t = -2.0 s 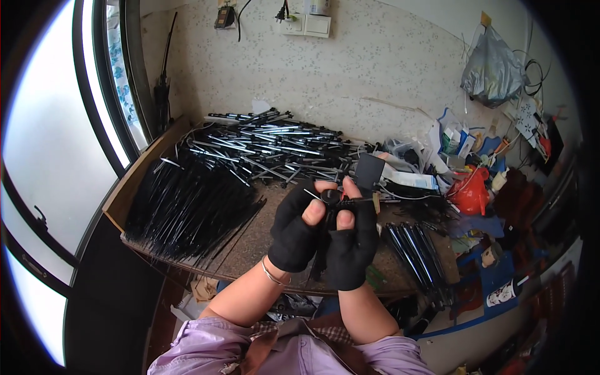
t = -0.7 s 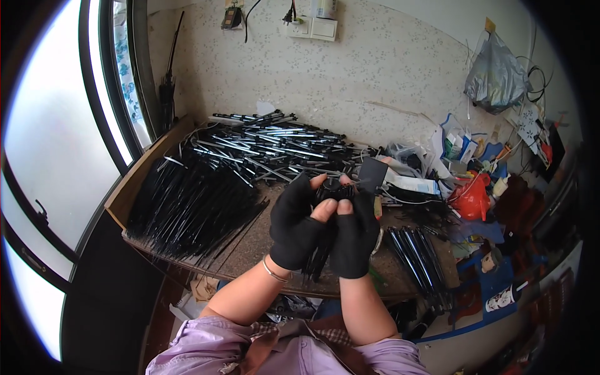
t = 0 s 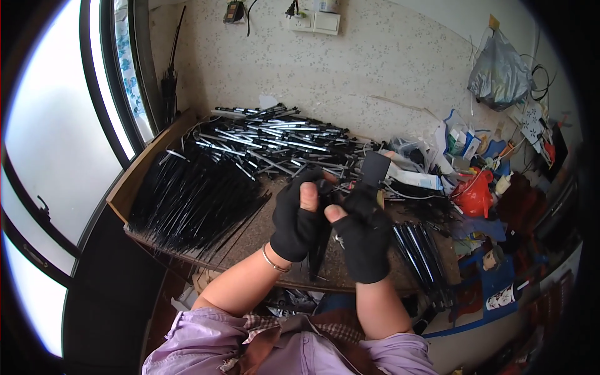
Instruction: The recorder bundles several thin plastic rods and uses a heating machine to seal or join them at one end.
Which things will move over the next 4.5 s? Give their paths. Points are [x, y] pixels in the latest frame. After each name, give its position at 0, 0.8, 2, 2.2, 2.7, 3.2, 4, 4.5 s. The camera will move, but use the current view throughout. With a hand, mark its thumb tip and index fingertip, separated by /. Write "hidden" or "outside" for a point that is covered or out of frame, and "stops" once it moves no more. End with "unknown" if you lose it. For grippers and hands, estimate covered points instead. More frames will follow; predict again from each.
black umbrella frame with shaft and ribs: [321, 225] [284, 265] [270, 240] [278, 236] [273, 237] [267, 234] [275, 243] [281, 242]
green-handled pliers: [378, 260] [378, 260] [309, 287] [311, 274] [325, 266] [321, 259] [318, 274] [325, 276]
left hand: [330, 196]/[333, 180] [312, 281]/[300, 263] [287, 256]/[282, 230] [284, 249]/[284, 223] [285, 255]/[288, 224] [299, 259]/[288, 222] [315, 255]/[299, 230] [318, 257]/[303, 230]
right hand: [334, 209]/[338, 202] [319, 288]/[324, 254] [344, 316]/[338, 303] [323, 297]/[327, 274] [329, 301]/[333, 276] [329, 283]/[339, 259] [312, 295]/[317, 284] [320, 298]/[323, 287]

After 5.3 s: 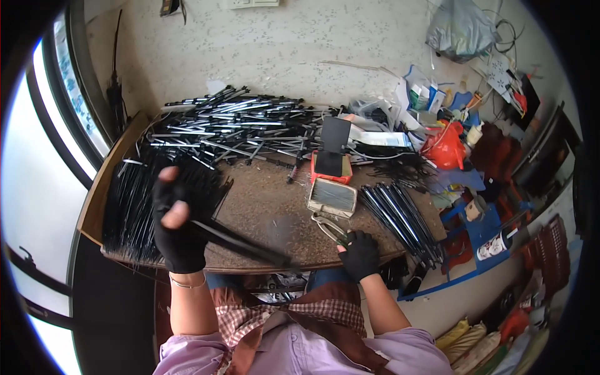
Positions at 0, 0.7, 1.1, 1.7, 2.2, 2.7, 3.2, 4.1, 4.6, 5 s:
black umbrella frame with shaft and ribs: [220, 234] [299, 204] [296, 189] [275, 205] [277, 207] [321, 213] [318, 223] [317, 223] [298, 206] [290, 203]
green-handled pliers: [335, 232] [346, 240] [353, 244] stops
left hand: [208, 221]/[196, 172] [298, 226]/[296, 182] [302, 184]/[289, 150] [272, 203]/[252, 172] [286, 213]/[271, 189] [282, 254]/[251, 216] [305, 227]/[300, 220] [304, 236]/[301, 216] [302, 232]/[286, 176] [284, 207]/[281, 176]
right hand: [337, 246]/[350, 234] [301, 231]/[300, 215] [328, 185]/[339, 176] [283, 209]/[290, 194] [291, 225]/[286, 198] [333, 212]/[334, 186] [318, 226]/[327, 206] [319, 229]/[327, 205] [309, 197]/[319, 191] [299, 201]/[302, 192]

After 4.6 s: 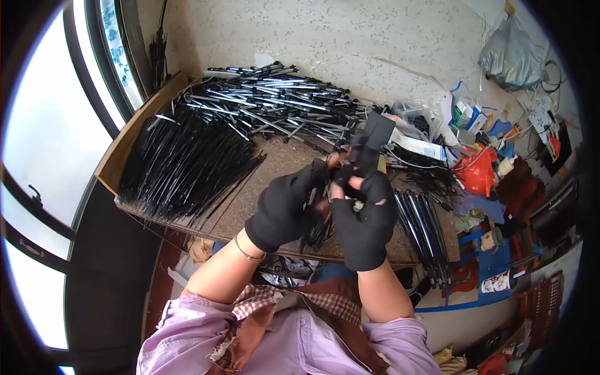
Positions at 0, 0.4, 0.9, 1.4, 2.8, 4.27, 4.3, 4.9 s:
black umbrella frame with shaft and ribs: [336, 192] [327, 187] [314, 186] [318, 189] [343, 212] [332, 190] [332, 191] [322, 197]
left hand: [335, 219]/[330, 159] [320, 190]/[323, 157] [320, 191]/[320, 159] [318, 193]/[325, 174] [329, 207]/[329, 201] [324, 198]/[327, 174] [325, 200]/[327, 175] [333, 215]/[327, 184]
right hand: [347, 186]/[359, 182] [336, 188]/[341, 179] [318, 193]/[325, 173] [328, 198]/[330, 187] [351, 215]/[361, 195] [338, 207]/[344, 195] [337, 206]/[344, 194] [331, 208]/[333, 203]

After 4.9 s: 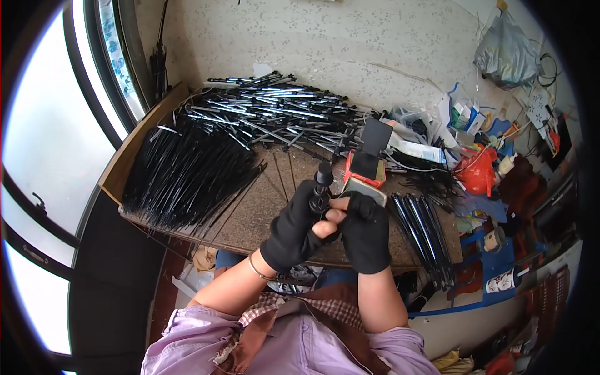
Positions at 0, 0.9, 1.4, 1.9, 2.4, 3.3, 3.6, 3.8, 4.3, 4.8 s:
black umbrella frame with shaft and ribs: [319, 202] [297, 197] [289, 198] [273, 190] [271, 189] [264, 189] [254, 193] [281, 194] stops
green-handled pliers: hidden hidden [351, 236] [339, 223] [323, 246] [338, 224] [329, 237] [326, 259] [325, 252] [338, 234]
left hand: [330, 218]/[323, 188] [324, 206]/[322, 181] [312, 227]/[317, 192] [312, 232]/[295, 175] [312, 226]/[300, 178] [310, 237]/[290, 182] [294, 242]/[291, 188] [305, 247]/[313, 199] [311, 225]/[312, 203] [318, 238]/[309, 196]
right hand: [328, 212]/[330, 207] [334, 240]/[343, 206] [354, 260]/[354, 249] [361, 258]/[366, 247] [339, 290]/[345, 276] [367, 255]/[369, 242] [354, 273]/[356, 255] [342, 293]/[327, 279] [326, 292]/[320, 271] [332, 260]/[335, 231]

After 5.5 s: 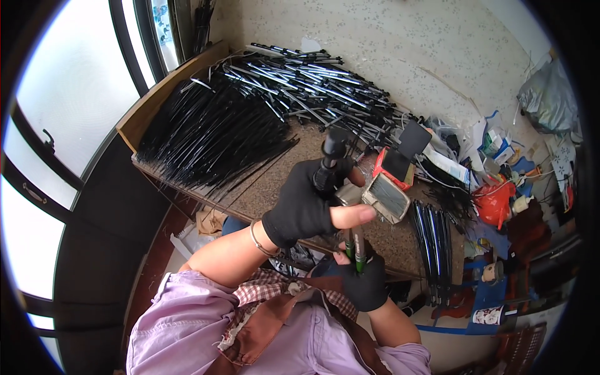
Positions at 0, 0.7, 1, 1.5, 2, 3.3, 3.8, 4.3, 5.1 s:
black umbrella frame with shaft and ribs: [325, 177] [321, 201] [368, 234] [462, 242] hidden hidden hidden hidden hidden
green-handled pliers: [353, 239] [372, 222] stops
bundle of thin black umbrella ribs: hidden hidden hidden [266, 155] [266, 155] [373, 202] [355, 212] [319, 214] [354, 190]
left hand: [369, 212]/[357, 189] [349, 218]/[346, 184] [371, 301]/[396, 266] [263, 161]/[257, 145] [265, 161]/[263, 154] [265, 142]/[262, 134] [342, 234]/[346, 216] [316, 274]/[312, 283] [350, 183]/[345, 190]
right hand: [333, 261]/[337, 249] [361, 233]/[375, 229] [356, 228]/[364, 220] [457, 251]/[465, 243] [379, 238]/[381, 225] [404, 182]/[401, 177] [397, 189]/[408, 168] [344, 233]/[351, 233] [340, 265]/[329, 270]

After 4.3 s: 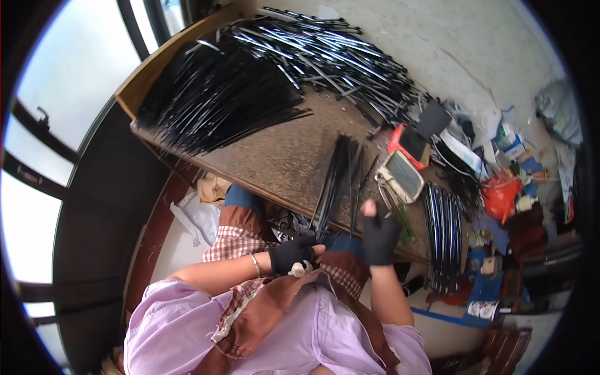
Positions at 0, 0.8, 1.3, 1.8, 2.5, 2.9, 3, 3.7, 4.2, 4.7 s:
bundle of thin black umbrella ribs: [333, 187] [378, 167] [365, 188] [354, 183] [341, 182] [343, 184] [340, 182] [347, 187] stops
left hand: [327, 252]/[321, 260] [376, 159]/[368, 165] [384, 232]/[383, 232] [345, 219]/[345, 210] [353, 189]/[360, 183] [356, 195]/[361, 191] [354, 192]/[360, 188] [352, 201]/[360, 195] [360, 200]/[368, 192] [373, 190]/[373, 188]
right hand: [359, 210]/[365, 211] [355, 246]/[343, 249] [408, 183]/[414, 156] [379, 156]/[377, 154] [403, 227]/[403, 228] [394, 122]/[392, 122] [389, 133]/[399, 117] [355, 190]/[355, 173] [351, 160]/[366, 125] [402, 185]/[405, 182]

